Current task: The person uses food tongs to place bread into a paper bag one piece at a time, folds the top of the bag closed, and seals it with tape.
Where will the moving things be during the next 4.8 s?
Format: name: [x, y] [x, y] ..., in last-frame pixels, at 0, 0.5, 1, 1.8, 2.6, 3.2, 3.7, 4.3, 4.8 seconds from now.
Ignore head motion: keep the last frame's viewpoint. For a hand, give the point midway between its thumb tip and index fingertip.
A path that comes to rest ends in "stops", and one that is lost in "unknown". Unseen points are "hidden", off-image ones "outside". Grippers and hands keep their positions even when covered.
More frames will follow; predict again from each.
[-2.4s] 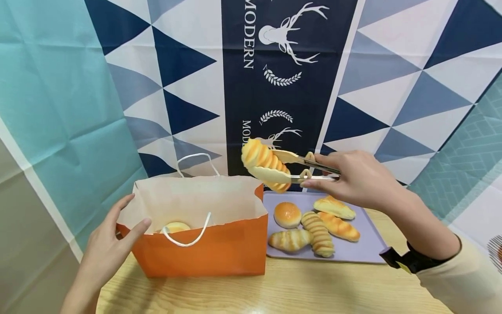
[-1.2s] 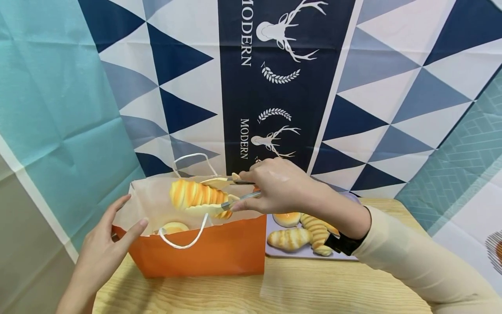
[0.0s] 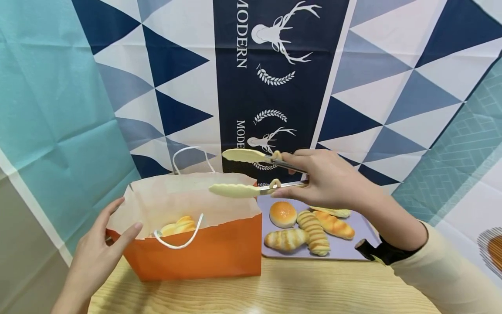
metal tongs with cream tips: [273, 174] [310, 178] [325, 200] [320, 233] [321, 242] [319, 240] [320, 227] [318, 199] [313, 178]
pale striped bread roll: [285, 240] [285, 240] [285, 240] [285, 240] [285, 240] [284, 239] [284, 224] [281, 194] [273, 172]
right hand: [285, 176] [324, 181] [338, 202] [335, 233] [332, 243] [331, 242] [333, 228] [332, 202] [328, 182]

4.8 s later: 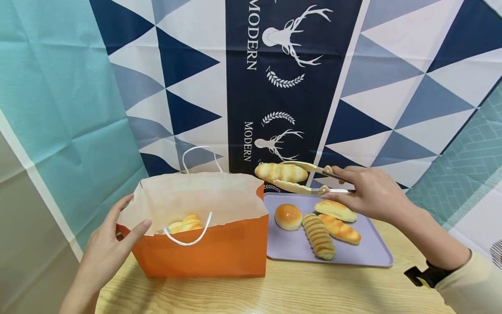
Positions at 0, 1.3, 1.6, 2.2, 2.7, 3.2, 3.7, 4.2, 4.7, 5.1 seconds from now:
metal tongs with cream tips: [320, 181] [250, 191] [239, 197] [237, 196] [254, 188] [289, 177] [325, 180] [356, 196] [370, 213] [370, 218]
pale striped bread roll: [282, 173] [210, 194] [202, 203] [209, 219] hidden hidden hidden hidden hidden hidden
right hand: [336, 185] [265, 192] [254, 197] [251, 196] [266, 188] [302, 179] [339, 183] [370, 198] [385, 215] [386, 220]

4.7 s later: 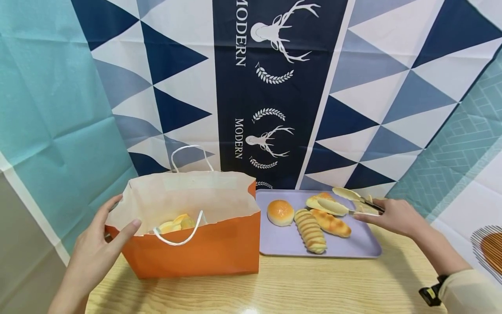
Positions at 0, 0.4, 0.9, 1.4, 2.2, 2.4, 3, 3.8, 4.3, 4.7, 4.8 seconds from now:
metal tongs with cream tips: [359, 207] [360, 212] [357, 213] [357, 214] [353, 205] [349, 200] [330, 190] [313, 171] [283, 174] [261, 180] [252, 185]
triangular bread: [325, 204] [325, 204] [325, 204] [325, 204] [321, 195] [315, 190] [288, 181] [268, 162] [234, 171] [213, 181] [205, 188]
right hand: [374, 209] [375, 214] [372, 214] [372, 215] [368, 206] [364, 202] [342, 192] [328, 174] [298, 175] [275, 182] [267, 184]

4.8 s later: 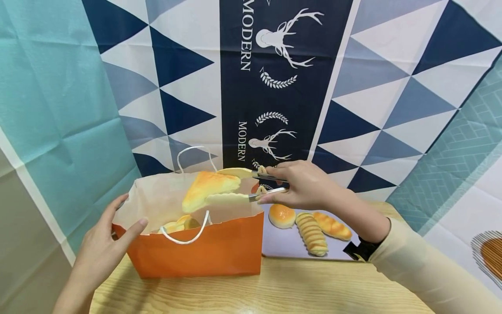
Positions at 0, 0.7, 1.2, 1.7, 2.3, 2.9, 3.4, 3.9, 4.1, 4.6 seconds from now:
metal tongs with cream tips: [256, 187] [236, 193] [238, 192] [266, 181] [316, 177] [324, 200] [314, 212] [312, 216] [310, 216] [307, 215]
triangular bread: [209, 188] [193, 203] [232, 217] stops
right hand: [270, 186] [250, 192] [251, 191] [280, 182] [331, 179] [336, 202] [328, 212] [324, 216] [322, 215] [318, 215]

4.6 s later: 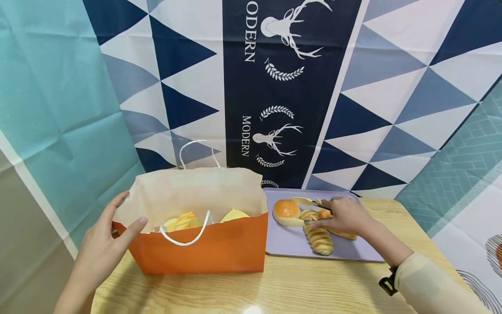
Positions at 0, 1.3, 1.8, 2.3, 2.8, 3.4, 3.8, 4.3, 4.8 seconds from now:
metal tongs with cream tips: [313, 214] [322, 184] [315, 170] [291, 169] [266, 179] [254, 190] [253, 189] [274, 181] [322, 179]
round bun: [286, 211] [286, 177] [274, 160] [244, 161] [222, 178] [215, 196] [214, 216] stops
right hand: [324, 214] [335, 185] [331, 171] [307, 171] [281, 180] [267, 191] [267, 188] [289, 182] [338, 181]

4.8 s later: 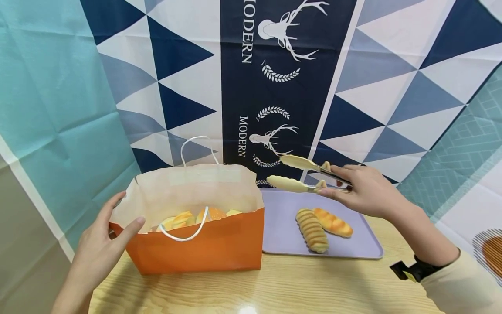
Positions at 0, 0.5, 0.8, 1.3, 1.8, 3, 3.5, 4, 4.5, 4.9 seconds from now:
metal tongs with cream tips: [318, 178] [356, 199] [365, 216] [363, 228] [361, 230] [356, 215] [348, 198] [333, 183] [314, 172] [288, 172]
orange scored oblong loaf: [333, 222] [333, 222] [333, 222] [333, 222] [333, 222] [327, 206] [318, 189] [300, 173] [274, 163] [245, 165]
right hand: [333, 180] [371, 200] [379, 217] [377, 231] [376, 233] [371, 217] [362, 200] [349, 185] [330, 174] [303, 173]

